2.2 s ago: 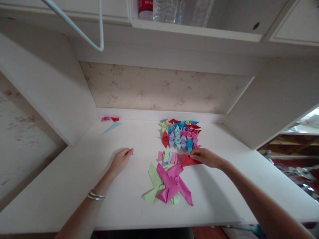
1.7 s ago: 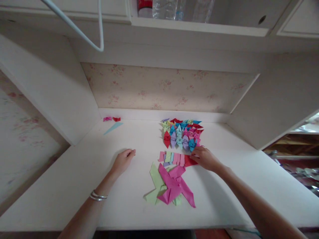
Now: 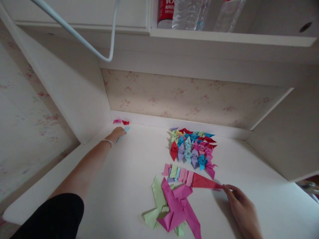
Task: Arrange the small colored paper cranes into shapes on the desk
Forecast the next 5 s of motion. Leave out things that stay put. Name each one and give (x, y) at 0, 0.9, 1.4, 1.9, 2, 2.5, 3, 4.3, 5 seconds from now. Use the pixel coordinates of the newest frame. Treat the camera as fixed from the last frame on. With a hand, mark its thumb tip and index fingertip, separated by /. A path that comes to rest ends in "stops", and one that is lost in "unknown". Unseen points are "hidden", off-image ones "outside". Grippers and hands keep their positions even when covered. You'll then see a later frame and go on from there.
light blue folded paper triangle: (126, 130) (147, 162) (150, 167) (151, 173) (150, 174) (154, 170) (155, 171) (156, 170) (158, 169)
left hand: (128, 133)/(126, 133) (148, 163)/(147, 153) (148, 164)/(149, 163) (150, 166)/(151, 166) (149, 166)/(151, 167) (148, 162)/(149, 167) (149, 164)/(149, 166) (147, 164)/(146, 170) (151, 167)/(152, 169)
right hand: (225, 186)/(224, 188) (224, 187)/(222, 187) (225, 188)/(224, 189) (173, 168)/(172, 166) (167, 165)/(166, 166) (171, 166)/(170, 167) (172, 167)/(170, 168) (175, 165)/(172, 168) (176, 165)/(174, 167)

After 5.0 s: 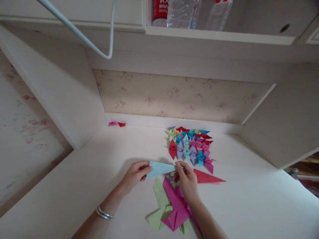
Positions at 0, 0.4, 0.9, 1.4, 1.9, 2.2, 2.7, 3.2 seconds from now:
light blue folded paper triangle: (159, 169) (180, 173) (211, 178) stops
left hand: (152, 167)/(153, 169) (172, 171)/(169, 173) (205, 177)/(201, 169) (201, 177)/(198, 165) (154, 156)/(152, 161) (139, 163)/(131, 170) (138, 163)/(129, 170) (141, 166)/(133, 172)
right hand: (177, 163)/(174, 165) (213, 162)/(208, 161) (253, 177)/(247, 176) (250, 174)/(243, 175) (246, 175)/(239, 176) (236, 170)/(233, 173) (142, 142)/(142, 147) (119, 130)/(120, 123)

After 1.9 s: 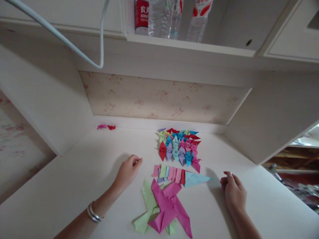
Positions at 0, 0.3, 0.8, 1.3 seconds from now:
left hand: (142, 159)/(140, 164) (127, 166)/(118, 174) (126, 166)/(117, 174) (129, 169)/(121, 177)
right hand: (227, 172)/(222, 173) (218, 168)/(216, 171) (131, 145)/(131, 150) (108, 133)/(110, 126)

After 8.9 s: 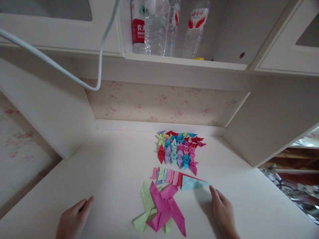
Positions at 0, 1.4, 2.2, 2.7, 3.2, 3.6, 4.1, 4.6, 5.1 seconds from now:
left hand: (94, 200)/(91, 211) (102, 199)/(101, 201) (102, 203)/(104, 188) (110, 205)/(111, 190) (107, 209)/(110, 194) stops

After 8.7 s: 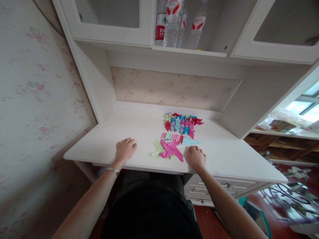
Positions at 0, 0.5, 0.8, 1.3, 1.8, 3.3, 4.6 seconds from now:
right hand: (190, 150)/(190, 149) (190, 150)/(189, 149) (190, 150)/(189, 149) (190, 150)/(189, 148) (189, 151)/(188, 149) (189, 142)/(187, 145) (186, 144)/(186, 145)

